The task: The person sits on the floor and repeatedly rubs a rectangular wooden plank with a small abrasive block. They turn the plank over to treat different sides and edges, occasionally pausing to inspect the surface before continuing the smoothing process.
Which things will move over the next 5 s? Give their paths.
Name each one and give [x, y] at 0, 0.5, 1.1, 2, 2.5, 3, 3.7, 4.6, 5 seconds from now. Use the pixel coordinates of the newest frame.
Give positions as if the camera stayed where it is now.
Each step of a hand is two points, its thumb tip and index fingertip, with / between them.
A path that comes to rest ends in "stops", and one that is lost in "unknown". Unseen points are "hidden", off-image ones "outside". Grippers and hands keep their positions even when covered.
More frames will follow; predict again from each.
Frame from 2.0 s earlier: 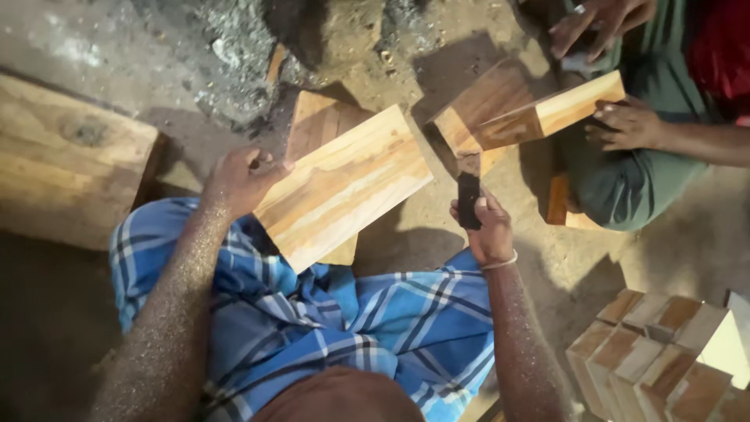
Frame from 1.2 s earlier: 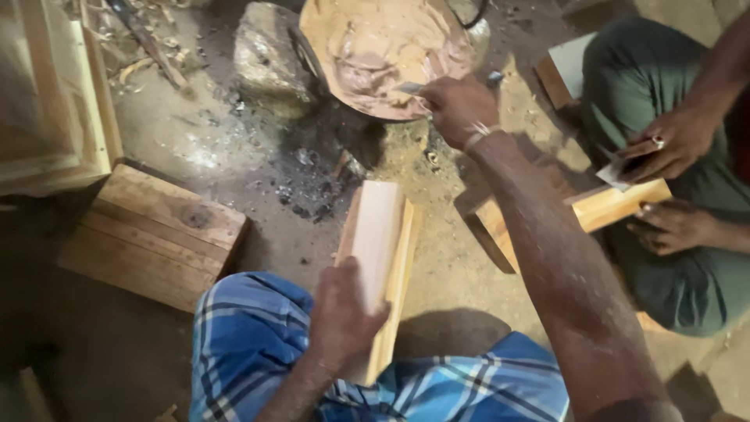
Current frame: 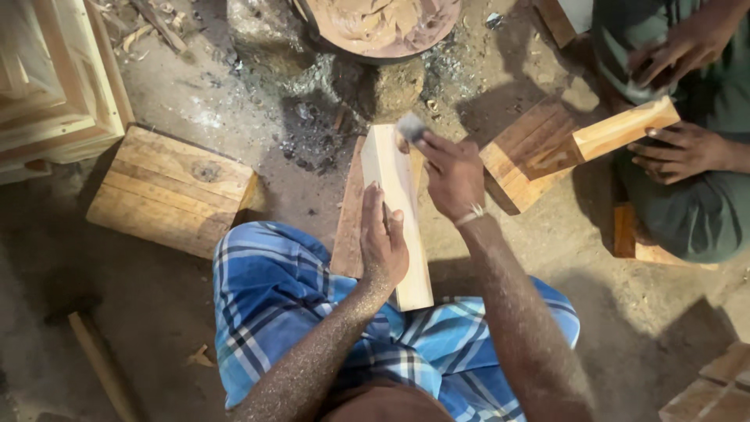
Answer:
putty knife with black handle: [418, 135] [446, 255] [449, 298] [435, 199] [392, 119] [445, 269] [464, 308] [439, 54] [482, 218]
wooden box with brown grain streak: [396, 216] [400, 211] [397, 205] [387, 216] [387, 219] [383, 212] [383, 210] [420, 241] [415, 243]
left hand: [399, 214]/[379, 189] [393, 210]/[379, 187] [402, 202]/[375, 179] [373, 242]/[393, 218] [360, 271]/[376, 231] [362, 268]/[376, 226] [365, 223]/[358, 189] [423, 289]/[422, 291] [427, 340]/[397, 252]
right hand: [431, 158]/[422, 139] [458, 292]/[447, 271] [465, 327]/[451, 304] [431, 214]/[433, 184] [412, 145]/[400, 134] [462, 311]/[455, 295] [482, 340]/[466, 325] [446, 52]/[437, 54] [488, 247]/[489, 204]

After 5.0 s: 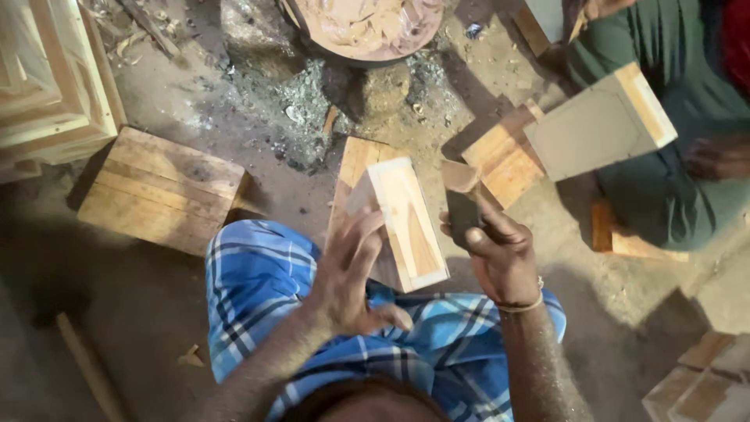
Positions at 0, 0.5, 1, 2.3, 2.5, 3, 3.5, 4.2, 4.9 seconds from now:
putty knife with black handle: [462, 205] [420, 150] [479, 302] [398, 135] [448, 187] [507, 277] [435, 188] [404, 142] [420, 282]
wooden box with brown grain streak: [396, 225] [398, 224] [402, 223] [388, 215] [396, 219] [350, 176] [374, 198] [379, 199] [375, 190]
left hand: [409, 320]/[379, 232] [403, 306]/[363, 207] [409, 255]/[373, 181] [415, 280]/[418, 237] [419, 282]/[410, 237] [378, 223]/[330, 188] [394, 188]/[351, 140] [367, 174]/[355, 151] [358, 165]/[353, 151]
right hand: [468, 233]/[469, 192] [440, 180]/[425, 159] [499, 347]/[479, 320] [430, 172]/[407, 153] [494, 227]/[460, 203] [515, 306]/[514, 283] [435, 211]/[439, 179] [419, 169]/[406, 155] [441, 316]/[434, 304]

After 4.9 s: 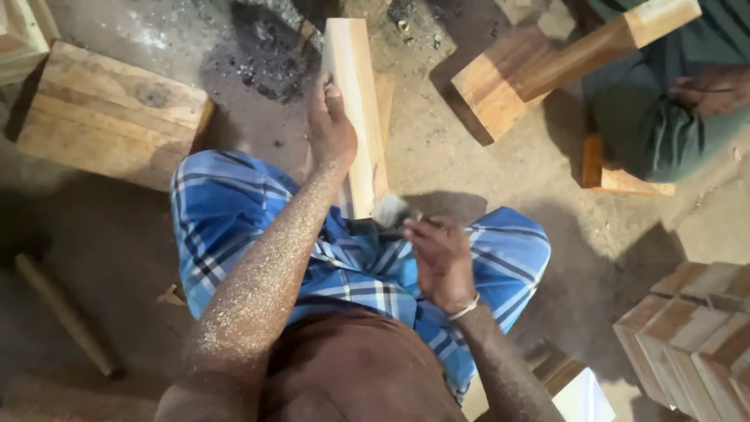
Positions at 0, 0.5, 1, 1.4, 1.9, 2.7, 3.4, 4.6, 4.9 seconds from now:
putty knife with black handle: [402, 216] [405, 220] [478, 206] [378, 96] [387, 93] [459, 226] [432, 78] [482, 139] [429, 35]
wooden box with brown grain streak: [354, 120] [356, 118] [357, 134] [356, 145] [356, 142] [352, 93] [390, 132] [383, 112] [383, 112]
left hand: [335, 90]/[329, 75] [348, 92]/[322, 60] [392, 146]/[400, 142] [323, 191]/[345, 155] [330, 203]/[347, 161] [366, 114]/outside [413, 235]/[357, 114] [376, 180]/[404, 142] [395, 197]/[414, 140]
right hand: [423, 249]/[415, 237] [421, 250]/[399, 221] [473, 236]/[482, 201] [383, 118]/[384, 86] [403, 122]/[390, 108] [452, 247]/[459, 227] [440, 119]/[434, 90] [482, 172]/[487, 140] [448, 74]/[439, 57]

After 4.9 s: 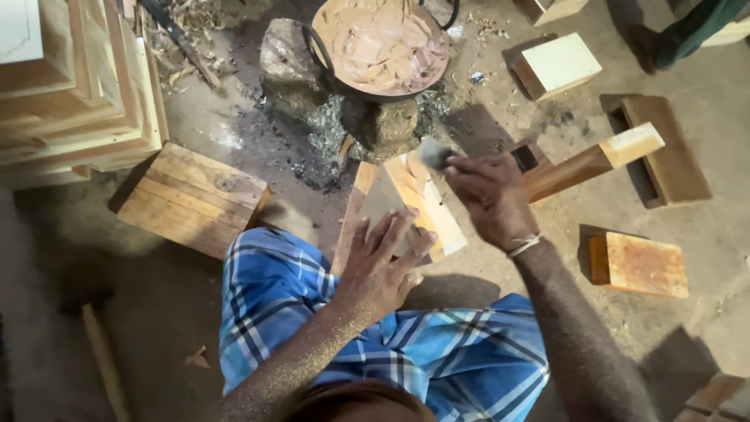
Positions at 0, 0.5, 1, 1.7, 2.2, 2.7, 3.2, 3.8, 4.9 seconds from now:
putty knife with black handle: [445, 158] [467, 228] [457, 185] [473, 263] [512, 249] [414, 255] [432, 240] [507, 332] [488, 313]
wooden box with brown grain streak: [408, 211] [405, 214] [414, 214] [407, 213] [408, 214] [368, 217] [365, 218] [350, 206] [414, 309]
left hand: [415, 281]/[432, 234] [421, 284]/[418, 229] [422, 276]/[406, 223] [410, 276]/[406, 224] [414, 275]/[403, 223] [339, 277]/[343, 237] [338, 276]/[338, 237] [322, 216]/[316, 194] [382, 253]/[423, 274]
right hand: [460, 186]/[453, 174] [507, 266]/[482, 239] [475, 211]/[463, 191] [498, 306]/[492, 281] [535, 284]/[510, 260] [409, 288]/[414, 265] [442, 295]/[431, 257] [520, 339]/[497, 323] [431, 334]/[468, 301]

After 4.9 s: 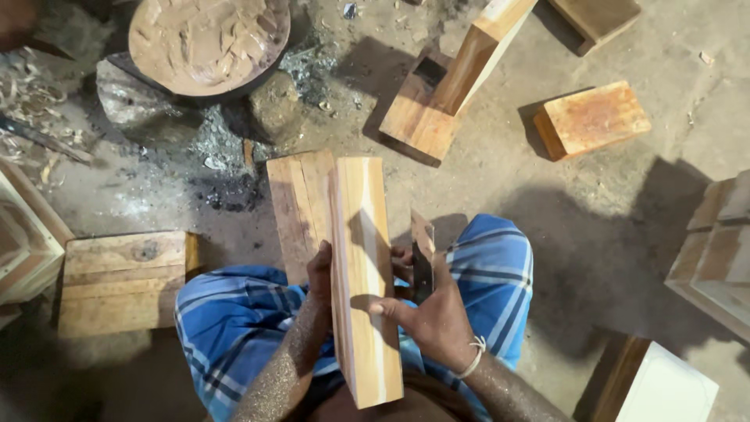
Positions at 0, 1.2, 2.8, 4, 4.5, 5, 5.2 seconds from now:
putty knife with black handle: [422, 256] [631, 285] hidden [292, 61] [265, 50] [358, 198] [332, 257]
wooden box with brown grain streak: [364, 281] [498, 289] hidden hidden hidden hidden hidden
wooden box with pale and orange stripes: hidden hidden outside [341, 210] [353, 214] [344, 203] [341, 200]
left hand: [319, 241]/[372, 238] [364, 234]/[390, 225] outside [314, 247]/[293, 217] [318, 226]/[313, 224] [302, 217]/[310, 218] [300, 214]/[306, 215]
right hand: [369, 306]/[403, 251] [574, 314]/[584, 284] unknown

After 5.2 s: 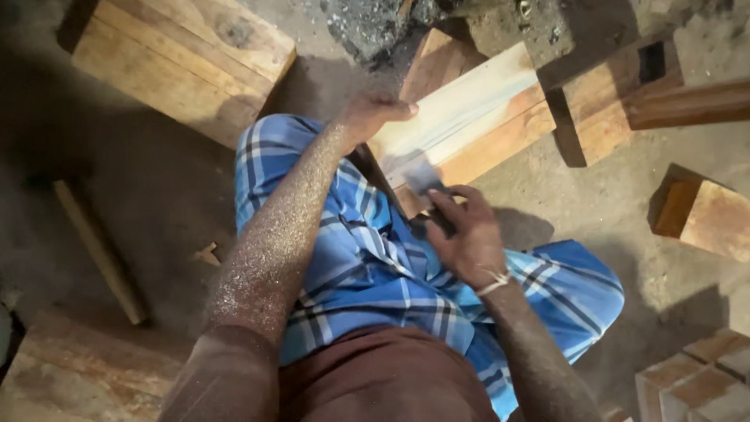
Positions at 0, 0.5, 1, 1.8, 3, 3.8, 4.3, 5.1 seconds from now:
putty knife with black handle: [431, 190] [440, 175] [493, 157] [543, 106] [398, 173] [530, 143] [525, 207] [430, 184]
wooden box with pale and orange stripes: [459, 129] [465, 129] [460, 138] [449, 140] [468, 124] [444, 119] [452, 139] [473, 115]
left hand: [411, 112]/[406, 114] [418, 114]/[411, 116] [414, 119]/[406, 118] [411, 121]/[395, 125] [394, 67]/[403, 100] [404, 183]/[399, 160] [412, 156]/[397, 118] [424, 130]/[417, 119]
right hand: [431, 222]/[436, 192] [434, 212]/[435, 186] [499, 176]/[497, 152] [520, 130]/[531, 124] [399, 202]/[408, 177] [521, 153]/[531, 138] [510, 227]/[521, 203] [451, 227]/[447, 195]

